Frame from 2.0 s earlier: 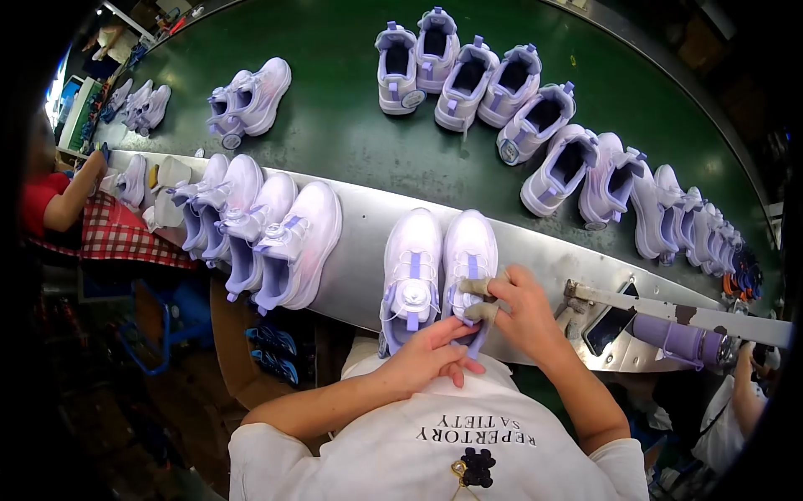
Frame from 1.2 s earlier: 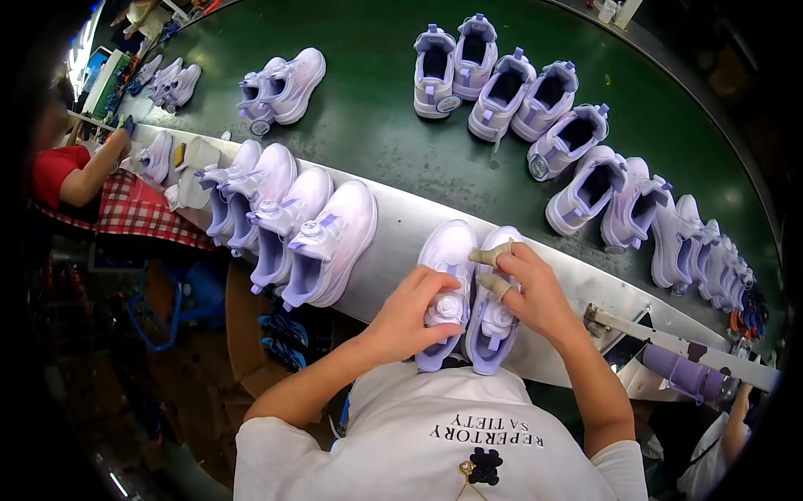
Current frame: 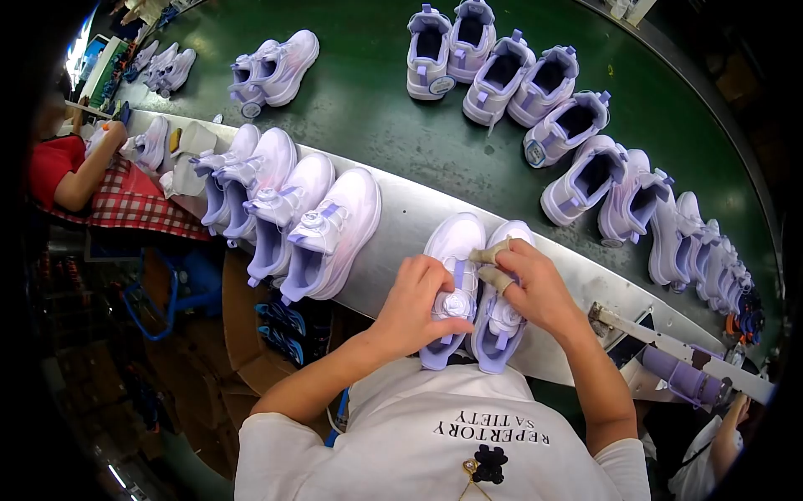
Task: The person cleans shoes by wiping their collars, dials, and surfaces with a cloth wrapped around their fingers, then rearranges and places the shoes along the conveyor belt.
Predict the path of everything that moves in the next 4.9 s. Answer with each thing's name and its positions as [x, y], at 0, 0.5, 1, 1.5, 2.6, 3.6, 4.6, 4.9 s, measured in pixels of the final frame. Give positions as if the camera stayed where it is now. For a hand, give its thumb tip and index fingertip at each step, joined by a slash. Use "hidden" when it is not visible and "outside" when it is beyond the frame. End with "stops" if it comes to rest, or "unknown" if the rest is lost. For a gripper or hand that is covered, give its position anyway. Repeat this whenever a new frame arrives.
lavender sneaker: [450, 286] [459, 288] [466, 292] [477, 289] [487, 294] [334, 111] [317, 70] [317, 70]
lavender sneaker: [503, 294] [510, 296] [525, 295] [525, 295] [525, 295] [416, 136] [357, 73] [357, 73]
lavender sneaker: [428, 55] [428, 55] [428, 55] [428, 55] [428, 55] [428, 55] [423, 64] [510, 241]
lavender sneaker: [470, 40] [470, 40] [470, 40] [470, 40] [470, 40] [470, 40] [468, 37] [576, 219]
pair of lavender sneakers: [521, 84] [521, 84] [521, 84] [521, 84] [521, 84] [521, 84] [634, 145] [630, 156]
pair of lavender sneakers: [575, 155] [575, 155] [575, 155] [575, 155] [575, 155] [672, 181] [679, 180] [679, 180]
left hand: [459, 314]/[455, 285] [469, 327]/[474, 301] [442, 342]/[449, 340] [490, 323]/[478, 300] [477, 358]/[490, 346] [397, 164]/[378, 119] [452, 65]/[440, 53] [541, 240]/[529, 222]
right hand: [490, 276]/[484, 259] [500, 280]/[496, 266] [491, 324]/[479, 294] [490, 337]/[485, 297] [499, 340]/[503, 320] [659, 201]/[672, 193] [632, 189]/[638, 164] [640, 223]/[643, 171]

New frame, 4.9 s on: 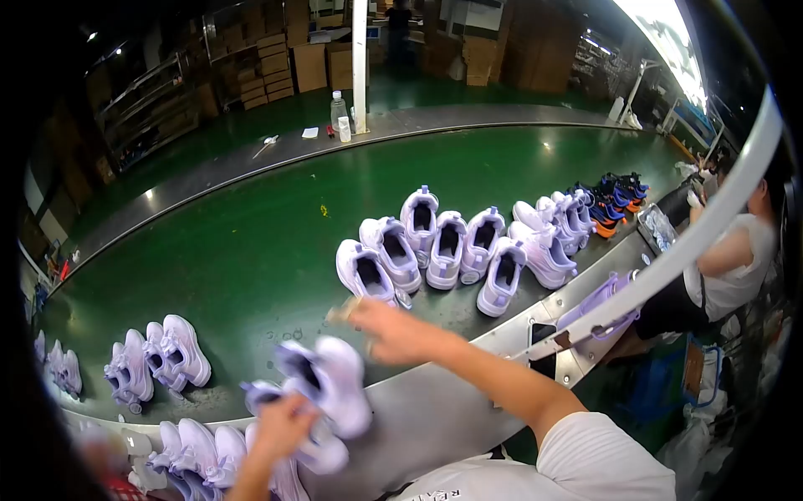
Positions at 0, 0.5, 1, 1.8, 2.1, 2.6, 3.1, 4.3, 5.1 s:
lavender sneaker: [301, 428] [377, 465] [372, 463] [368, 464] [375, 465] [385, 458] [388, 455] [401, 448] [415, 451]
lavender sneaker: [331, 382] [403, 418] [409, 434] [419, 429] [419, 431] [422, 431] [427, 425] [437, 416] [453, 416]
left hand: [318, 414]/[307, 407] [405, 498]/[393, 485] [391, 480]/[392, 460] [403, 485]/[401, 473] [408, 491]/[403, 478] [426, 475]/[419, 473] [429, 480]/[426, 469] [465, 450]/[470, 435] [436, 477]/[407, 462]
right hand: [372, 346]/[333, 320] [404, 422]/[378, 416] [422, 444]/[399, 437] [433, 440]/[401, 437] [447, 439]/[419, 436] [441, 441]/[407, 428] [448, 434]/[416, 406] [479, 436]/[466, 408] [493, 424]/[467, 429]

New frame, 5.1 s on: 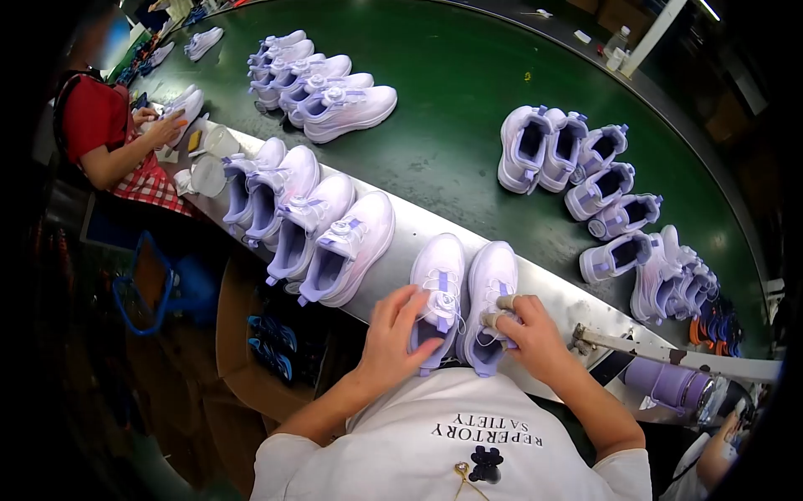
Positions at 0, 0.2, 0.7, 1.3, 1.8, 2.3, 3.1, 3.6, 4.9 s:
lavender sneaker: [437, 298] [439, 299] [445, 302] [446, 293] [450, 296] [454, 297] [465, 298] stops
lavender sneaker: [489, 304] [491, 305] [499, 301] [507, 308] [514, 312] [519, 314] [527, 313] [532, 316] [575, 343]
left hand: [427, 331]/[427, 294] [422, 332]/[419, 297] [420, 330]/[423, 305] [459, 323]/[468, 312] [460, 325]/[472, 306] [469, 322]/[484, 301] [523, 354]/[528, 353] [532, 354]/[538, 350] [592, 364]/[596, 356]
right hand: [506, 343]/[489, 322] [502, 345]/[488, 319] [449, 332]/[429, 319] [513, 341]/[504, 326] [524, 338]/[522, 317] [525, 343]/[523, 313] [533, 346]/[531, 318] [541, 346]/[538, 322] [599, 351]/[599, 331]

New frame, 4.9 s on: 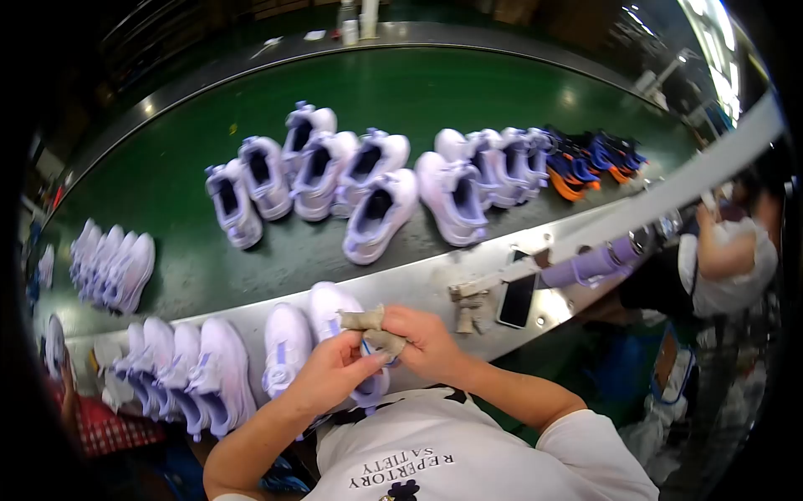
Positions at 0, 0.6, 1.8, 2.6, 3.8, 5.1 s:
lavender sneaker: [287, 354] [287, 354] [338, 354] [365, 366] [372, 357] [370, 351]
lavender sneaker: [348, 338] [348, 338] [348, 338] [348, 338] [348, 338] [413, 323]
left hand: [382, 357]/[391, 342] [415, 357]/[423, 347] [327, 398]/[340, 392] [355, 380]/[336, 363] [350, 402]/[365, 395] [441, 357]/[453, 353]
right hand: [377, 339]/[360, 320] [652, 252]/[659, 246] [328, 381]/[300, 370] [305, 355]/[280, 327] [361, 383]/[333, 376] [443, 344]/[416, 330]

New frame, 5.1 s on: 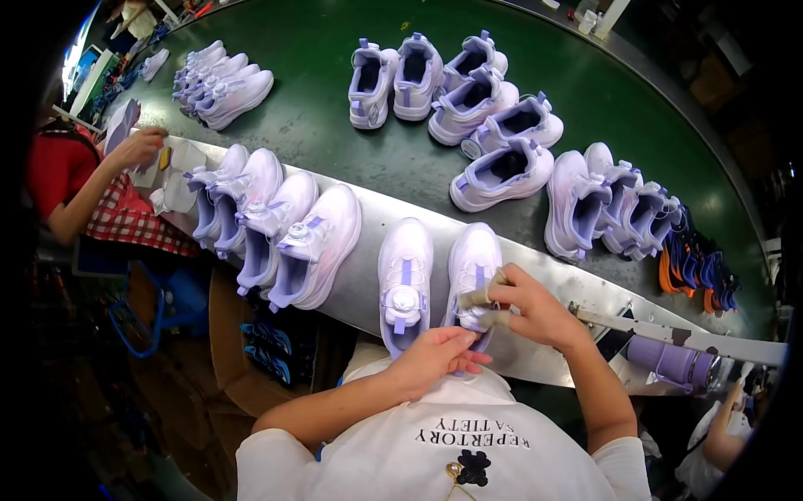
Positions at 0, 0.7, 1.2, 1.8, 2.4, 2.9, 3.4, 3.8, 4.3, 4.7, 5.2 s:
lavender sneaker: [405, 284] [405, 284] [405, 284] [405, 284] [405, 284] [405, 284] [405, 284] [405, 284] [440, 276] [432, 285] [454, 286]
lavender sneaker: [473, 287] [487, 287] [494, 292] [508, 300] [515, 303] [526, 308] [535, 312] [544, 318] [528, 316] [515, 315] [521, 312]
left hand: [471, 335]/[482, 339] [477, 333]/[489, 329] [482, 331]/[494, 331] [513, 318]/[506, 295] [517, 325]/[517, 301] [518, 328]/[517, 306] [521, 334]/[532, 308] [501, 362]/[514, 332] [505, 374]/[505, 344] [493, 373]/[500, 346] [504, 376]/[510, 350]
right hand: [482, 325]/[471, 296] [488, 323]/[481, 296] [499, 325]/[488, 299] [494, 327]/[499, 280] [504, 329]/[506, 291] [511, 342]/[519, 284] [536, 330]/[536, 285] [558, 303]/[554, 279] [540, 216]/[545, 174] [470, 144]/[492, 129] [487, 184]/[497, 154]

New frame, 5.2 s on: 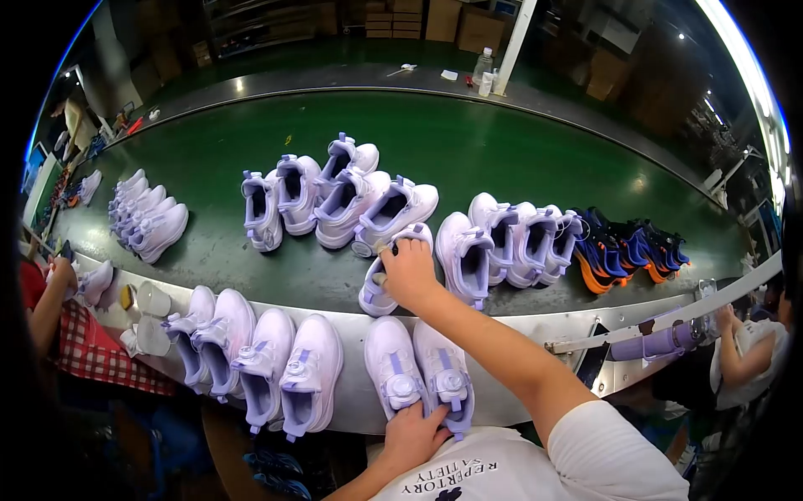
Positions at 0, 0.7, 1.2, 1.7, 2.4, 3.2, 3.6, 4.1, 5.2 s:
lavender sneaker: [394, 369] [402, 371] [403, 370] [403, 358] [405, 337] [418, 194] stops
lavender sneaker: [444, 374] [448, 378] [453, 384] [456, 356] [456, 336] [457, 212] stops
pair of lavender sneakers: [280, 202] [280, 202] [280, 202] [280, 202] [280, 202] [280, 202] [265, 203] [260, 210] [500, 389]
pair of lavender sneakers: [348, 189] [348, 189] [348, 189] [348, 189] [348, 189] [348, 189] [328, 190] [375, 236] [664, 349]
lavender sneaker: [395, 214] [395, 214] [395, 214] [395, 214] [385, 203] [534, 190] stops
lavender sneaker: [394, 268] [395, 263] [410, 255] [520, 218] [569, 222] stops
left hand: [450, 432]/[447, 409] [453, 434]/[450, 412] [454, 435]/[453, 412] [457, 421]/[453, 398] [455, 402]/[451, 377] [390, 207]/[382, 206] [267, 207]/[253, 216] [251, 228]/[244, 232] [493, 421]/[474, 416]
right hand: [378, 276]/[379, 248] [384, 283]/[378, 262] [389, 291]/[386, 282] [526, 243]/[522, 233] [363, 239]/[376, 218] [426, 162]/[416, 149] [313, 198]/[313, 195] [405, 231]/[403, 212] [676, 333]/[682, 328]

